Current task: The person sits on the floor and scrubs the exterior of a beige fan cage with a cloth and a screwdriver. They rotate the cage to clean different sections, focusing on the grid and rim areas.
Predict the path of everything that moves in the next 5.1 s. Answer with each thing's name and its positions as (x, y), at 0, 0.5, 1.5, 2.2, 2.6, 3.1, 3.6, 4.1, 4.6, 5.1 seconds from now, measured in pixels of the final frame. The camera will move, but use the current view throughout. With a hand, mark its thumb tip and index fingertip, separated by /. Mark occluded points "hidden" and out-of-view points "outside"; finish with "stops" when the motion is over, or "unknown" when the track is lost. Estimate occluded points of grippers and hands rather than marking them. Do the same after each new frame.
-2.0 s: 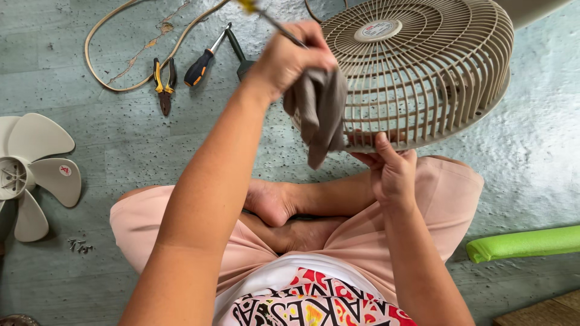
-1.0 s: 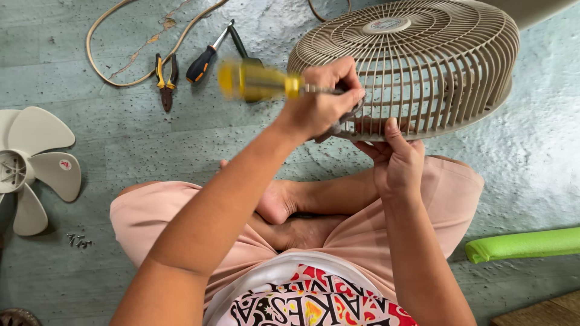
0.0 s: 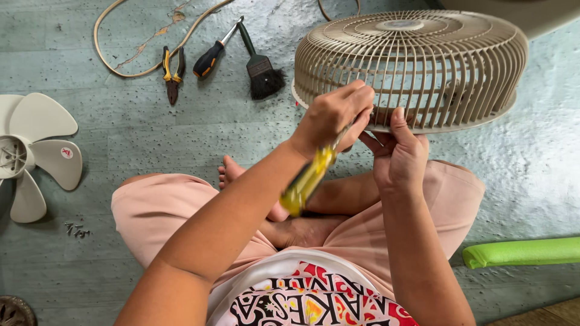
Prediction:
beige fan cage: (411, 69) (409, 68) (411, 74) (408, 77) (410, 77) (412, 75) (418, 75) (417, 78) (426, 73) (422, 75)
yellow-handled screwdriver: (324, 158) (299, 168) (283, 154) (329, 162) (300, 146) (315, 149) (302, 90) (332, 27) (314, 135) (298, 102)
gray-brown cloth: (359, 115) (359, 117) (315, 179) (339, 156) (352, 143) (344, 144) (336, 145) (339, 130) (350, 145) (343, 136)
left hand: (368, 111)/(364, 105) (352, 129)/(346, 125) (340, 146)/(333, 146) (359, 139)/(355, 135) (353, 140)/(345, 137) (360, 127)/(352, 122) (357, 118)/(347, 114) (369, 91)/(359, 85) (369, 114)/(359, 107) (365, 99)/(355, 95)
right hand: (402, 111)/(386, 112) (407, 107)/(393, 101) (393, 122)/(383, 112) (380, 136)/(378, 124) (379, 135)/(381, 120) (386, 131)/(386, 117) (396, 130)/(391, 114) (398, 132)/(393, 118) (405, 124)/(400, 113) (402, 125)/(398, 116)

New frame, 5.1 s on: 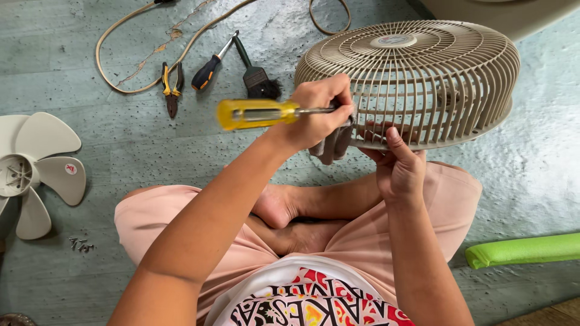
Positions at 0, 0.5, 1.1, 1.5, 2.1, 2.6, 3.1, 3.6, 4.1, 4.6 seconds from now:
beige fan cage: (408, 81) (410, 80) (415, 81) (413, 80) (410, 79) (410, 77) (408, 84) (393, 80) stops
yellow-handled screwdriver: (288, 112) (311, 100) (263, 82) (289, 44) (279, 134) (309, 54) (295, 116) (291, 127) (273, 141) (305, 143)
gray-brown cloth: (333, 143) (334, 146) (325, 134) (323, 134) (331, 144) (333, 133) (325, 145) (320, 147) (315, 148) (326, 138)
left hand: (353, 107)/(343, 104) (357, 109)/(349, 107) (334, 97)/(322, 96) (342, 95)/(330, 92) (347, 113)/(336, 113) (363, 92)/(350, 90) (363, 99)/(352, 92) (343, 99)/(331, 97) (334, 109)/(327, 109) (353, 106)/(347, 104)
right hand: (392, 131)/(388, 122) (389, 138)/(387, 127) (377, 143)/(380, 130) (379, 147)/(384, 131) (394, 134)/(391, 127) (386, 143)/(385, 128) (386, 139)/(389, 125) (435, 130)/(393, 111) (445, 130)/(400, 108) (444, 131)/(397, 113)

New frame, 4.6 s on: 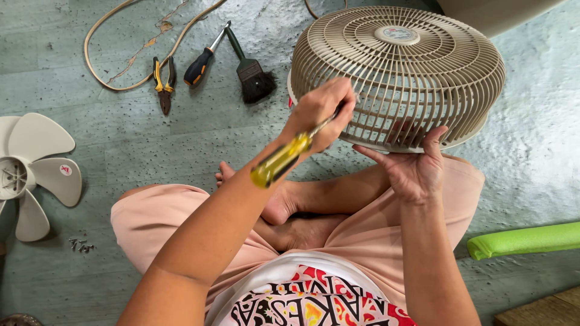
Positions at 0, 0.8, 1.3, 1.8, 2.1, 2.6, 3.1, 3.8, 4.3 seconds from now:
beige fan cage: (397, 77) (400, 77) (399, 76) (396, 78) (398, 80) (409, 78) (412, 78) (392, 80) (392, 79)
yellow-handled screwdriver: (302, 143) (282, 148) (304, 152) (292, 167) (304, 161) (294, 150) (305, 164) (296, 167) (304, 184)
gray-brown cloth: (323, 138) (341, 122) hidden hidden hidden (320, 163) (340, 156) (323, 174) hidden
left hand: (351, 104)/(345, 102) (339, 122)/(335, 122) (350, 121)/(345, 116) (339, 132)/(334, 130) (342, 137)/(337, 132) (339, 133)/(334, 130) (343, 141)/(338, 138) (341, 140)/(337, 141) (343, 145)/(338, 142)
right hand: (446, 128)/(398, 109) (453, 127)/(403, 111) (450, 128)/(401, 115) (445, 131)/(401, 115) (446, 132)/(398, 116) (438, 133)/(402, 117) (441, 132)/(402, 115) (435, 138)/(394, 120) (442, 135)/(397, 121)

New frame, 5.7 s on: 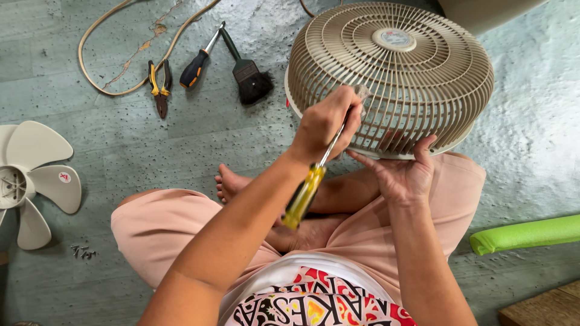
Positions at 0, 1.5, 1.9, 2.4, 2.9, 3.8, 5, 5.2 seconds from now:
beige fan cage: (390, 79) (394, 80) (400, 81) (408, 79) (408, 80) (405, 76) (402, 74) (417, 75)
yellow-handled screwdriver: (316, 172) (315, 147) (326, 109) (289, 56) (267, 77) (276, 151) (307, 155) (313, 163)
gray-brown cloth: (361, 93) (359, 133) (348, 145) (334, 139) (331, 141) (332, 153) (346, 153) (341, 167)
left hand: (356, 110)/(352, 108) (366, 109)/(361, 107) (377, 101)/(356, 99) (351, 102)/(340, 98) (341, 114)/(334, 110) (344, 133)/(337, 130) (355, 131)/(347, 128) (353, 138)/(347, 134)
right hand: (437, 137)/(391, 124) (436, 137)/(393, 121) (432, 136)/(393, 118) (424, 136)/(393, 120) (426, 138)/(391, 119) (437, 130)/(399, 114) (440, 128)/(398, 111) (432, 129)/(399, 108)

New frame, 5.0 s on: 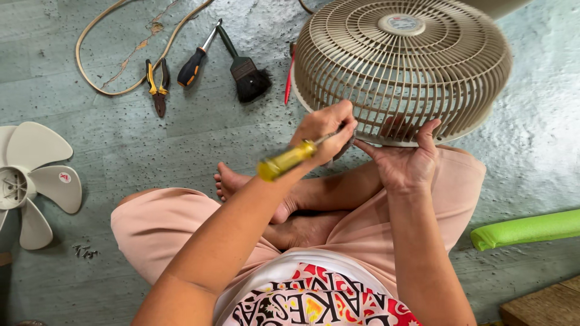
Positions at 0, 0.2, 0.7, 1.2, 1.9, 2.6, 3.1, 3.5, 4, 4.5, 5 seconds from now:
beige fan cage: (401, 66) (417, 66) (413, 63) (401, 66) (402, 66) (398, 66) stops
yellow-handled screwdriver: (305, 149) (311, 157) (274, 170) (304, 142) (297, 156) (291, 156) (273, 146) (275, 151) (284, 157) (282, 118) (294, 155)
gray-brown cloth: (344, 147) (340, 162) (331, 156) (335, 159) (335, 151) (334, 157) (330, 158) (331, 151) (336, 149) (325, 154) (333, 159)
left hand: (354, 125)/(346, 122) (352, 132)/(346, 128) (335, 137)/(327, 139) (353, 126)/(344, 124) (346, 133)/(337, 129) (340, 135)/(334, 131) (338, 138)/(331, 137) (340, 137)/(331, 135) (338, 142)/(333, 139) (344, 128)/(335, 125) (347, 128)/(339, 122)
right hand: (440, 120)/(398, 105) (432, 121)/(399, 102) (441, 118)/(405, 99) (436, 121)/(395, 102) (415, 122)/(382, 104) (423, 124)/(387, 102) (437, 126)/(398, 104) stops

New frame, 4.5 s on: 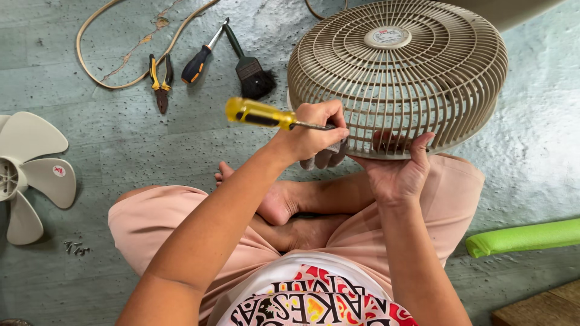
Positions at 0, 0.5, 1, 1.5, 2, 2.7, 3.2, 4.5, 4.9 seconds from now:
beige fan cage: (397, 78) (399, 77) (396, 80) (400, 77) (400, 78) (399, 78) (400, 78) (409, 80) (408, 77)
yellow-handled screwdriver: (286, 120) (298, 157) (276, 124) (282, 136) (286, 128) (273, 127) (311, 57) (300, 184) (298, 161)
gray-brown cloth: (328, 157) (336, 162) (332, 149) (336, 157) (334, 147) (326, 152) (330, 140) (345, 159) (340, 160)
left hand: (347, 132)/(339, 129) (351, 132)/(343, 126) (345, 109)/(335, 111) (345, 126)/(338, 124) (353, 105)/(343, 108) (341, 122)/(330, 125) (359, 100)/(349, 99) (352, 135)/(343, 131) (349, 127)/(341, 123)

